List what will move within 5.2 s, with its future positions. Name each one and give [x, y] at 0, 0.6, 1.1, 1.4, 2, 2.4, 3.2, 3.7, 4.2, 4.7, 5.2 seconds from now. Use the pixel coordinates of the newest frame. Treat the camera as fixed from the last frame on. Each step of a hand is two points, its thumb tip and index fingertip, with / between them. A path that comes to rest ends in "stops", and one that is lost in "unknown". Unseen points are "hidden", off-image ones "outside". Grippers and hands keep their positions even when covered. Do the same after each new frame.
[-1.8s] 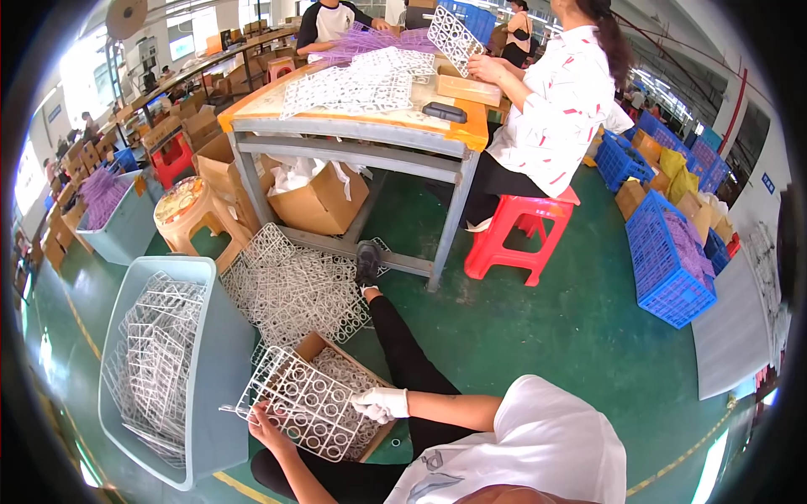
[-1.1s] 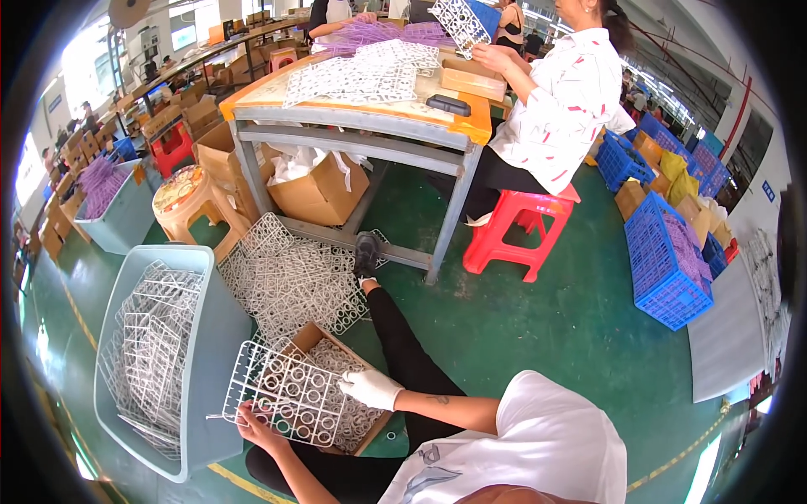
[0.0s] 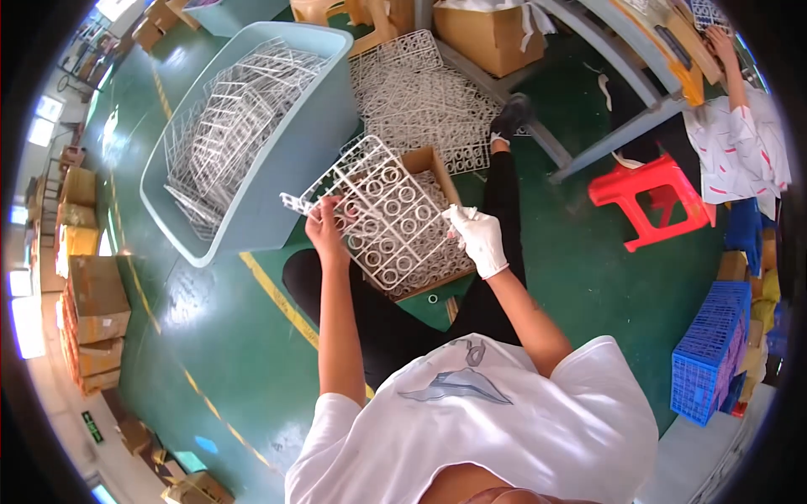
left hand: [321, 200]/[334, 201] [320, 203]/[334, 205] [324, 202]/[336, 200] [323, 198]/[334, 203] [332, 201]/[344, 204] [327, 199]/[340, 202] [333, 199]/[346, 201] [338, 199]/[351, 203] stops
right hand: [451, 208]/[443, 216] [448, 227]/[459, 250] [404, 241]/[413, 243] [426, 238]/[434, 260] [411, 222]/[416, 221] [426, 209]/[431, 208] [440, 198]/[439, 200] [434, 199]/[433, 213] [405, 218]/[406, 218] [420, 200]/[417, 195] [408, 207]/[406, 206]

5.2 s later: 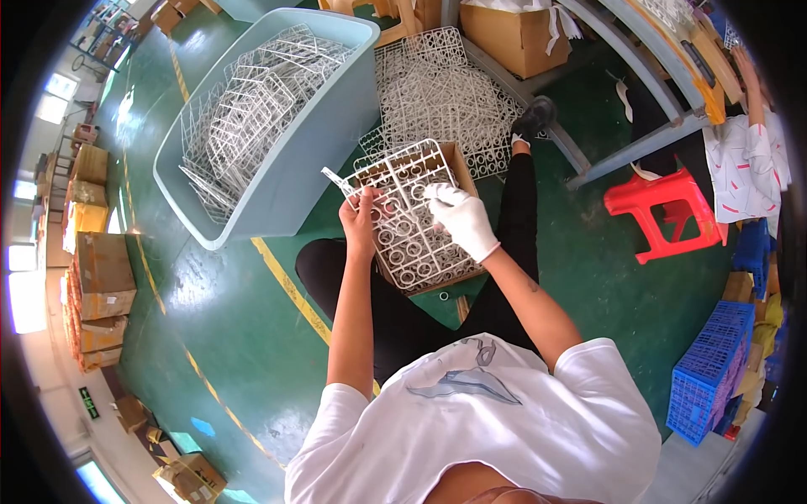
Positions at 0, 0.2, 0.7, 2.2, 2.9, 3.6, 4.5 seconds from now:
white plastic sprue frame with rings: [409, 213] [413, 215] [425, 229] [426, 222] [420, 213] [423, 212] [469, 198]
empty white plastic sprue frame: [356, 197] [356, 195] [370, 193] [374, 197] [362, 196] [370, 194] [337, 209]
left hand: [367, 189]/[378, 195] [374, 190]/[386, 196] [388, 195]/[398, 204] [404, 200]/[409, 206] [375, 186]/[388, 192] [363, 192]/[383, 183] [312, 208]/[329, 204]
right hand: [431, 202]/[428, 200] [420, 207]/[422, 198] [442, 231]/[444, 240] [439, 252]/[456, 221] [438, 265]/[442, 269] [482, 204]/[485, 201] [514, 180]/[503, 191]

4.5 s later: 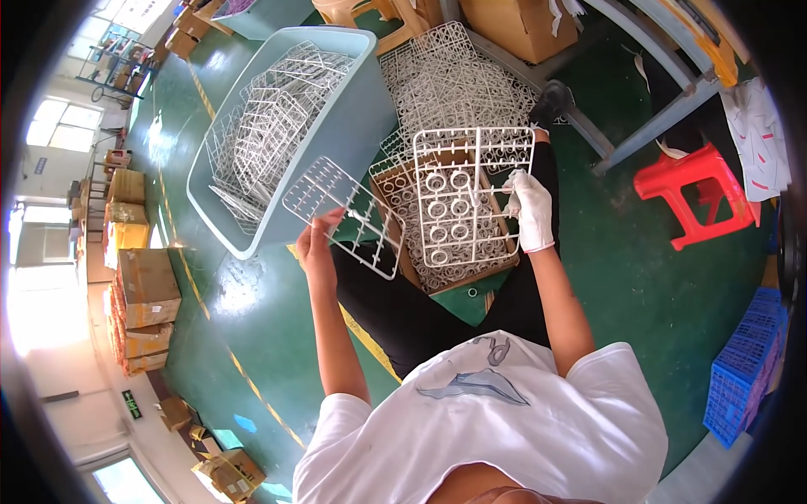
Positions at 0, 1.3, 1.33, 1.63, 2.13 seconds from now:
white plastic sprue frame with rings: [473, 195] [421, 195] [420, 195] [416, 185] [420, 216]
empty white plastic sprue frame: [344, 217] [382, 209] [381, 209] [363, 211] [368, 207]
left hand: [320, 218]/[337, 213] [385, 197]/[396, 194] [386, 197]/[397, 193] [353, 181]/[362, 171] [360, 180]/[382, 180]
right hand: [517, 172]/[507, 185] [428, 227]/[429, 224] [426, 225]/[428, 223] [442, 231]/[443, 231] [439, 248]/[445, 248]

